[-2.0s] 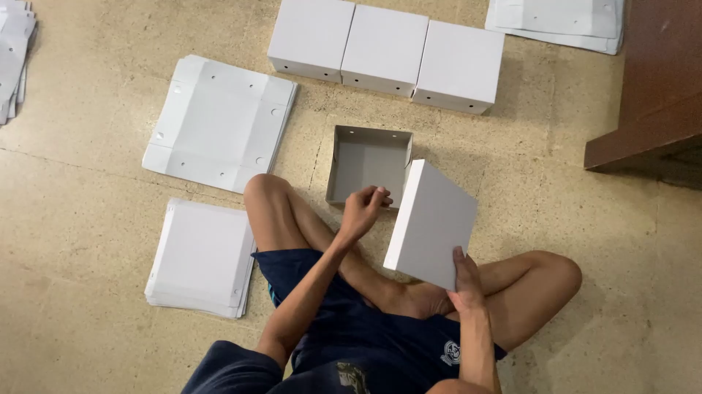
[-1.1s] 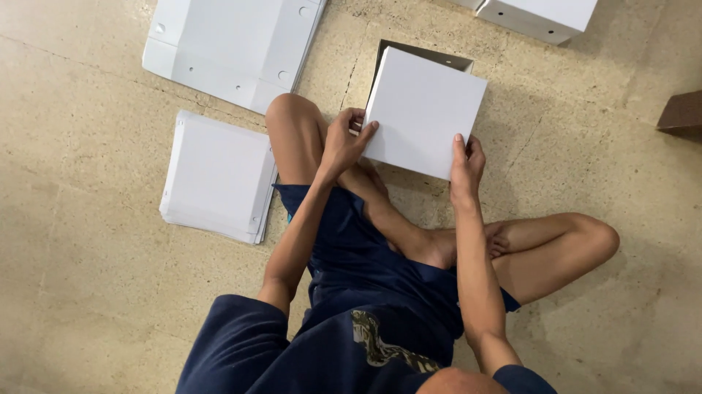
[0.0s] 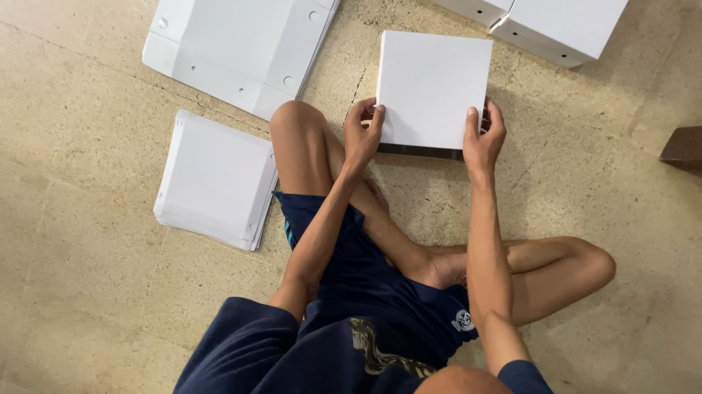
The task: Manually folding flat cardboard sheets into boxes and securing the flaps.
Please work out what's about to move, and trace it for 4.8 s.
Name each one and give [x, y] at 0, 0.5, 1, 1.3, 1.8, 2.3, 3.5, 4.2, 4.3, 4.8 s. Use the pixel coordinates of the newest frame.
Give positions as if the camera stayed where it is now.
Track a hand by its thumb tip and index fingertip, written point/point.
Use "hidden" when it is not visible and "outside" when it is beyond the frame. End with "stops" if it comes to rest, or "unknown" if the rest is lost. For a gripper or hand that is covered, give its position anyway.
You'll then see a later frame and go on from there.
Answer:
white cardboard box lid: [434, 90] [428, 94] [426, 96] [428, 103] [432, 106] [436, 108] [446, 113] [450, 118] [450, 130] [449, 131]
cardboard box base with holes: [426, 115] [428, 109] [427, 109] [430, 116] [435, 120] [438, 123] [449, 129] [452, 135] [450, 143] [450, 146]
left hand: [382, 107]/[377, 101] [377, 104]/[372, 102] [379, 133]/[372, 136] [377, 138]/[371, 142] [383, 143]/[372, 143] [391, 145]/[375, 145] [386, 137]/[380, 139] [392, 135]/[372, 126] [401, 142]/[377, 130] [409, 164]/[396, 158]
right hand: [472, 108]/[482, 98] [465, 112]/[473, 103] [470, 140]/[465, 149] [470, 151]/[463, 165] [472, 155]/[468, 166] [478, 157]/[470, 166] [468, 170]/[467, 182] [454, 177]/[451, 183] [423, 195]/[419, 203] [489, 164]/[494, 162]

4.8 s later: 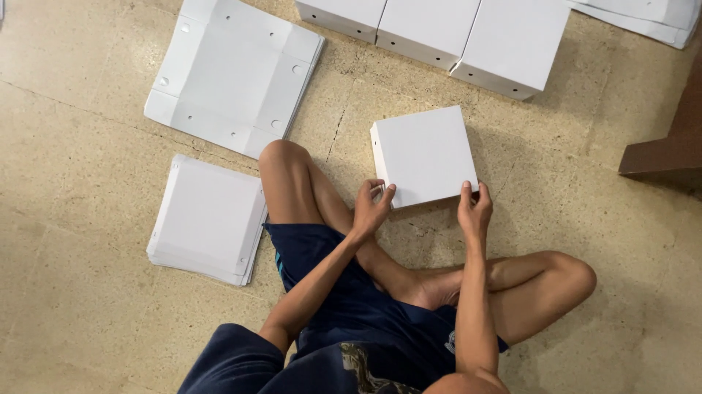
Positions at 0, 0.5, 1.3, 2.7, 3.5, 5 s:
white cardboard box lid: [427, 156] [420, 155] [427, 148] [426, 146] [427, 148] [410, 168]
cardboard box base with holes: [422, 163] [418, 163] [425, 156] [424, 153] [424, 154] [406, 170]
left hand: [393, 187]/[382, 184] [373, 179]/[370, 177] [413, 148]/[403, 112] [393, 121]/[392, 104] [392, 122]/[392, 116] [392, 167]/[375, 159]
right hand: [464, 183]/[469, 182] [443, 201]/[451, 202] [422, 170]/[447, 151] [430, 154]/[458, 135] [425, 175]/[446, 154] [373, 202]/[384, 169]

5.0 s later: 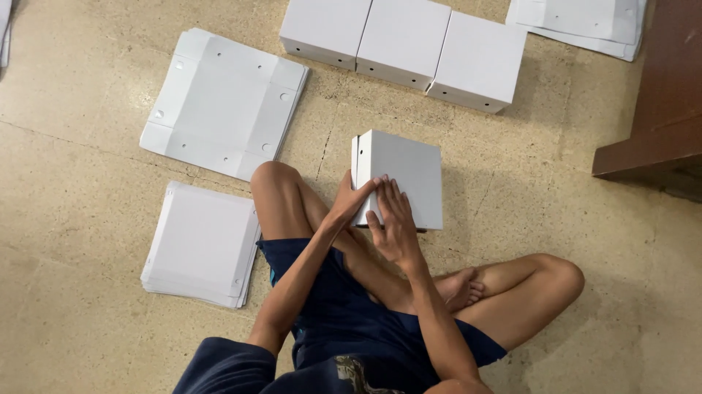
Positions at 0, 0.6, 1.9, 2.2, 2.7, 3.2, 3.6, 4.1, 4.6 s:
white cardboard box lid: [401, 180] [397, 179] [418, 184] [418, 188] [422, 203] [448, 218] [490, 217] [474, 172] [412, 51]
cardboard box base with holes: [397, 182] [394, 182] [415, 186] [402, 188] [417, 205] [445, 223] [485, 223] [470, 179] [409, 62]
left hand: [384, 180]/[368, 175] [373, 177]/[364, 174] [386, 205]/[380, 181] [392, 227]/[393, 207] [371, 206]/[373, 198] [416, 231]/[398, 223] [463, 226]/[439, 219] [444, 188]/[424, 183] [375, 58]/[366, 79]
right hand: [368, 211]/[377, 181] [398, 166]/[420, 147] [414, 250]/[425, 206] [434, 218]/[421, 210] [446, 224]/[447, 221] [492, 243]/[493, 239] [544, 252]/[542, 250] [529, 203]/[525, 197] [448, 65]/[452, 70]

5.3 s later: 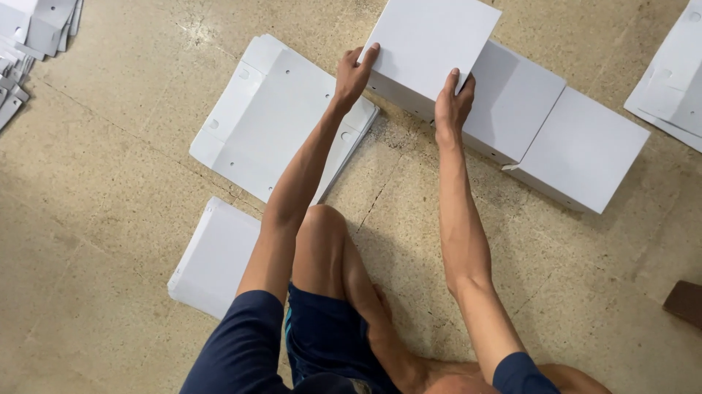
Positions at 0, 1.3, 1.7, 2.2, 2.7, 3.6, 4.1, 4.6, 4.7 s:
white cardboard box lid: [430, 39] [347, 43] stops
cardboard box base with holes: [424, 55] [337, 60] stops
flat white and grey cardboard sheet: [283, 120] [283, 120] [283, 120] [283, 120] [283, 120] [283, 120] [282, 117] [228, 164] [223, 193]
left hand: [377, 49]/[374, 54] [244, 162]/[219, 161] [241, 165]/[214, 169] [241, 169]/[215, 168] [241, 169]/[215, 169] [237, 172]/[213, 172] [239, 174]/[213, 173] [255, 173]/[223, 175] [257, 172]/[225, 175]
right hand: [456, 71]/[458, 68] [336, 70]/[344, 41] [280, 116]/[295, 84] [284, 97]/[303, 79] [278, 94]/[304, 70] [284, 94]/[305, 59] [298, 89]/[308, 77] [222, 187]/[234, 182] [215, 212]/[229, 207]

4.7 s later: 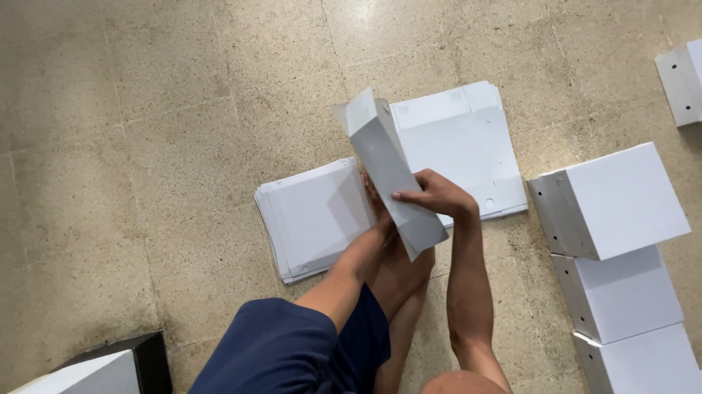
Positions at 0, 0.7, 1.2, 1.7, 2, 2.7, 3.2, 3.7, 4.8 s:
flat white and grey cardboard sheet: [386, 175] [428, 161] [424, 159] [365, 155] [417, 155] [575, 305] [556, 359] [512, 346] [515, 362]
left hand: [413, 181]/[392, 161] [411, 176]/[387, 162] [400, 173]/[381, 162] [401, 177]/[385, 164] [399, 196]/[390, 176] [391, 178]/[368, 153] [392, 161]/[375, 135] [468, 257]/[482, 245] [463, 330]/[460, 328]
right hand: [401, 198]/[404, 201] [455, 186]/[457, 195] [446, 181]/[451, 192] [397, 210]/[394, 221] [474, 211]/[460, 214] [608, 393]/outside outside [454, 393]/[470, 375] outside

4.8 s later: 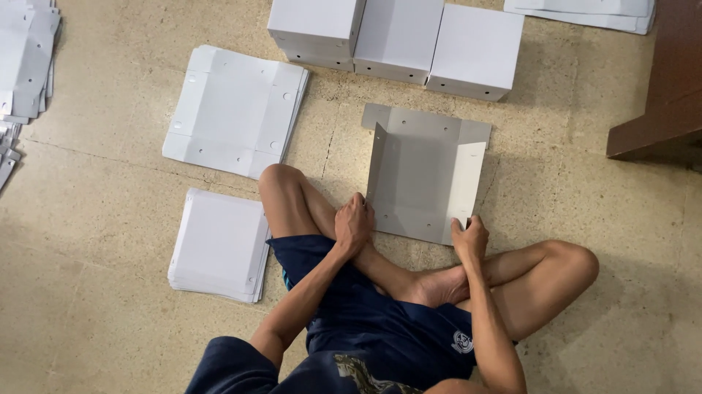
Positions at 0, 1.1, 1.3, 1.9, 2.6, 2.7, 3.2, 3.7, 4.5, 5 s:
flat white and grey cardboard sheet: [422, 177] [414, 166] [412, 166] [410, 164] [408, 165] [407, 165] [408, 165] [408, 164] [409, 165] [403, 162]
left hand: [366, 204]/[362, 206] [409, 225]/[401, 209] [413, 231]/[407, 211] [408, 230]/[427, 213] [409, 233]/[430, 217] [409, 233]/[431, 217] [410, 228]/[428, 216] [409, 224]/[427, 215] [411, 224]/[426, 216] [407, 222]/[421, 199]
right hand: [455, 219]/[464, 225] [420, 232]/[427, 216] [419, 234]/[430, 217] [413, 241]/[425, 227] [412, 245]/[429, 236] [411, 243]/[429, 233] [412, 239]/[433, 226] [406, 249]/[429, 245] [440, 213]/[468, 204] [420, 198]/[419, 189]

